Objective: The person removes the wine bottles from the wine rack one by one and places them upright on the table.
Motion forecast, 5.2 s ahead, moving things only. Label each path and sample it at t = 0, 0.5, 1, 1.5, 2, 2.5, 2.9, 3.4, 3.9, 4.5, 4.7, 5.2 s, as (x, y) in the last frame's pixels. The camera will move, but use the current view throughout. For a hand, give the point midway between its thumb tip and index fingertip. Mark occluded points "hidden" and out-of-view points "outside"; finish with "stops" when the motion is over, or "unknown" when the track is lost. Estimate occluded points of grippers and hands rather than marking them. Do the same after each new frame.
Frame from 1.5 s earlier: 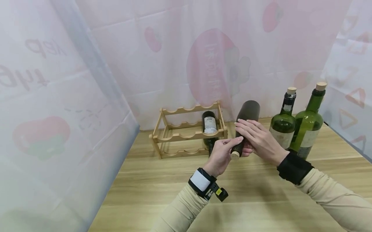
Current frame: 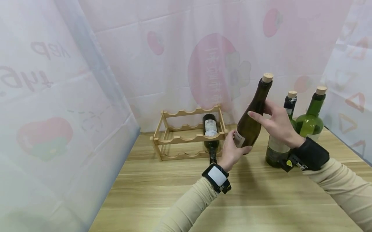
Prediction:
tall tapered olive-brown wine bottle: (252, 120) (252, 124) (254, 127) (260, 130) (267, 131) (275, 131) (282, 131) (288, 133) (293, 134) (298, 134) (299, 134) (303, 134)
left hand: (240, 138) (241, 141) (244, 145) (251, 150) (256, 151) (263, 153) (269, 155) (276, 157) (280, 158) (285, 157) (285, 158) (289, 157)
right hand: (246, 109) (246, 107) (249, 109) (256, 110) (263, 110) (270, 110) (277, 112) (285, 112) (290, 111) (296, 111) (296, 110) (299, 111)

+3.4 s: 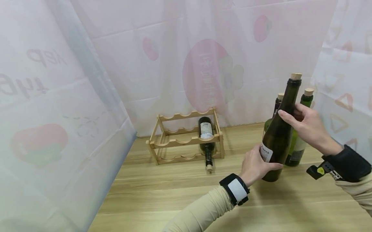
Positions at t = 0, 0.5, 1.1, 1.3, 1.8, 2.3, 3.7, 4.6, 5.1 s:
tall tapered olive-brown wine bottle: (280, 133) (283, 134) (288, 134) (288, 134) (291, 133) (295, 133) (302, 133) (306, 136) (307, 138)
left hand: (269, 156) (273, 157) (277, 157) (278, 157) (281, 157) (284, 157) (293, 156) (296, 158) (297, 160)
right hand: (275, 113) (280, 112) (285, 111) (286, 111) (289, 112) (294, 110) (299, 113) (303, 116) (304, 118)

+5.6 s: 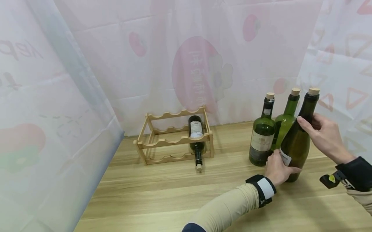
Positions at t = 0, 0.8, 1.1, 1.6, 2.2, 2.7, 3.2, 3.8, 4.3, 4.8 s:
left hand: (285, 160) (285, 161) (285, 162) (285, 163) (285, 163) (282, 161) (259, 165) (222, 159) (207, 156) (196, 155)
right hand: (294, 120) (294, 121) (295, 123) (295, 125) (300, 137) (288, 147) (258, 148) (230, 146) (216, 145) (204, 140)

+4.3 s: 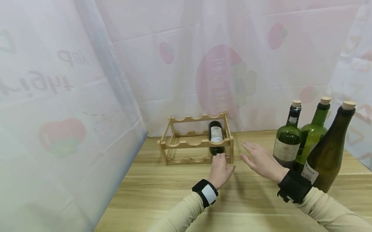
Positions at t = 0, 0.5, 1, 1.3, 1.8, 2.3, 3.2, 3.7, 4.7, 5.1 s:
dark wine bottle with white label: (216, 141) (216, 141) (217, 140) (216, 140) (217, 141) (217, 141) (218, 146) (218, 149) (218, 158) (216, 161)
left hand: (226, 160) (215, 158) (213, 157) (213, 160) (216, 159) (216, 160) (216, 165) (215, 171) (212, 183) (211, 187)
right hand: (236, 149) (224, 144) stops

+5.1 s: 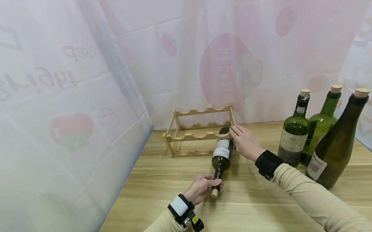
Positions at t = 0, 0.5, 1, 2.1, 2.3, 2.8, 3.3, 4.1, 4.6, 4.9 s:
dark wine bottle with white label: (221, 153) (220, 157) (217, 159) (218, 165) (217, 166) (221, 166) (227, 166) (238, 164) (241, 159) (239, 153)
left hand: (216, 179) (214, 182) (210, 185) (208, 193) (205, 195) (205, 197) (209, 197) (221, 192) (225, 184) (225, 179)
right hand: (227, 135) (222, 145) (211, 164) (215, 158) (214, 160) (218, 161) (225, 159) (237, 158) (241, 150) (237, 153)

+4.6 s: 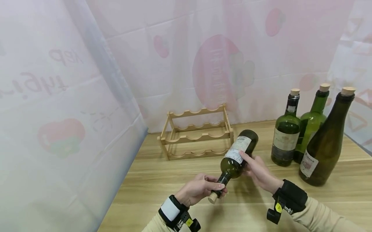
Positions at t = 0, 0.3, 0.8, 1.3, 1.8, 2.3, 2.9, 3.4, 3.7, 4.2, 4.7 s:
dark wine bottle with white label: (235, 159) (233, 154) (239, 156) (240, 153) (234, 148) (238, 142) (238, 141) (238, 143) (241, 143) (248, 142) (253, 141)
left hand: (220, 185) (220, 180) (223, 178) (224, 166) (224, 155) (236, 147) (233, 150) (233, 152) (236, 152) (242, 151) (248, 151)
right hand: (235, 150) (231, 154) (221, 168) (223, 160) (220, 146) (228, 134) (232, 123) (232, 123) (236, 123) (243, 122) (249, 121)

